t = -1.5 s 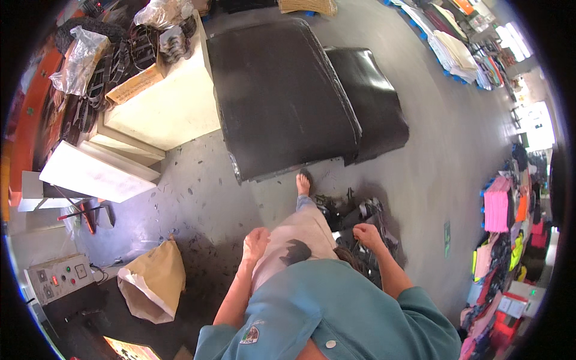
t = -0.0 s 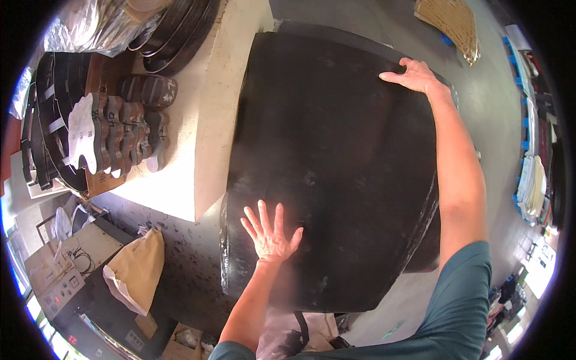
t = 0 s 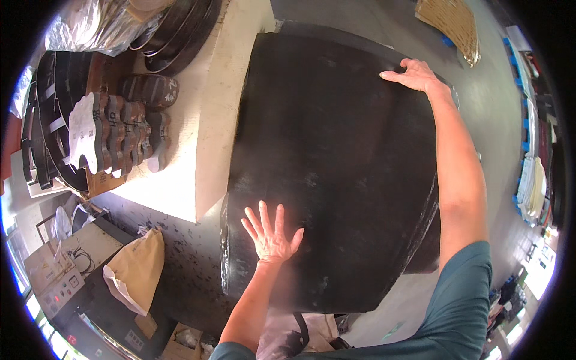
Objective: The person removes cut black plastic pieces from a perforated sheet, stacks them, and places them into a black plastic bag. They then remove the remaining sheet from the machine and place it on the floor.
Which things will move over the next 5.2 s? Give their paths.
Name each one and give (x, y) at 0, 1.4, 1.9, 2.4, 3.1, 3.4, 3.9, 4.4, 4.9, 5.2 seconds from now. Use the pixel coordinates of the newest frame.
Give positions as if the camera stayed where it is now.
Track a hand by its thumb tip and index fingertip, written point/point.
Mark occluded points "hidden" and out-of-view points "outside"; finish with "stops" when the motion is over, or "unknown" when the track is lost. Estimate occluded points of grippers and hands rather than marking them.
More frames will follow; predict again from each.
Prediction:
large black plastic sheet: (331, 162) (256, 334) outside outside outside outside outside outside (143, 357) (146, 356)
left hand: (300, 230)/(279, 204) (263, 317)/(256, 302) (207, 346)/(209, 335) (159, 352)/(162, 344) outside outside outside outside outside outside
right hand: (383, 81)/(404, 62) outside outside outside outside outside outside outside outside (139, 354)/(135, 351)

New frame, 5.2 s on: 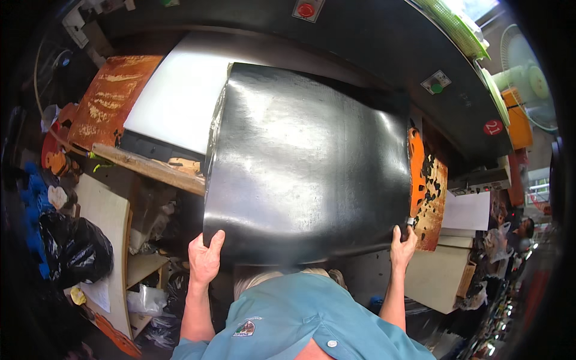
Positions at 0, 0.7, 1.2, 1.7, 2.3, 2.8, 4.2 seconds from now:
large black plastic sheet: (308, 162) (303, 157) (312, 154) (307, 149) (303, 133) stops
orange cutting die: (416, 169) (416, 169) (416, 169) (416, 169) (416, 169) (414, 162) (255, 92)
left hand: (221, 231)/(222, 236) (181, 162)/(177, 165) (211, 100)/(196, 95) (214, 115)/(210, 116) (223, 76)/(208, 76) (254, 102)/(240, 83) (222, 99)/(225, 94)
right hand: (396, 226)/(405, 225) (381, 218)/(382, 224) (392, 159)/(396, 156) (391, 198)/(396, 198) (393, 157)/(396, 163) (399, 180)/(422, 168) (239, 127)/(259, 95)

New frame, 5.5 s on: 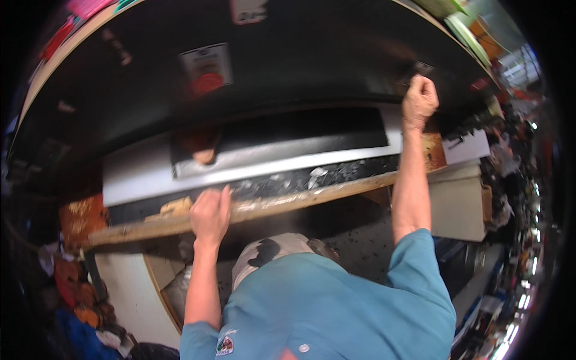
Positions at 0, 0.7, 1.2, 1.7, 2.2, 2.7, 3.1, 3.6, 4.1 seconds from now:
orange cutting die: (202, 144) (202, 144) (202, 144) (202, 144) (202, 144) (205, 129) (205, 116) (214, 111) (211, 117)
green air blow gun with hose: hidden hidden (87, 343) hidden hidden (43, 117) stops
sliding press tray with white cutting board and wooden rail: (256, 157) (191, 185) (191, 185) (220, 150) stops
left hand: (228, 192)/(223, 204) (86, 253)/(84, 256) unknown
right hand: (417, 76)/(411, 81) (317, 168)/(321, 174) (319, 164)/(325, 170) (315, 165)/(320, 171) (315, 175)/(321, 183) (222, 168)/(235, 126) (214, 152)/(220, 117) (228, 137)/(230, 114) (224, 152)/(228, 118)

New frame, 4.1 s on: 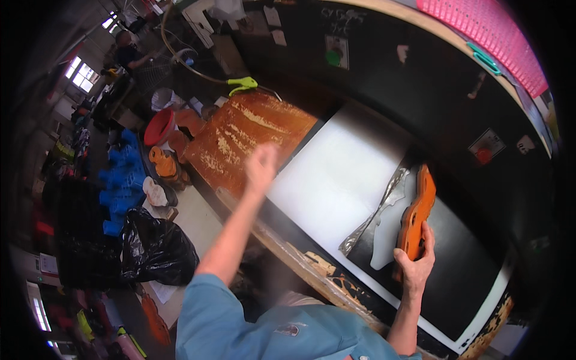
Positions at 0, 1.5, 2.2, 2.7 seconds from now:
green air blow gun with hose: (243, 85) (210, 7) outside hidden
left hand: (271, 148)/(277, 147) (143, 27)/(148, 22) outside (374, 239)/(386, 217)
right hand: (397, 253)/(423, 223) (380, 257)/(414, 230) (377, 247)/(409, 223) (395, 250)/(422, 222)

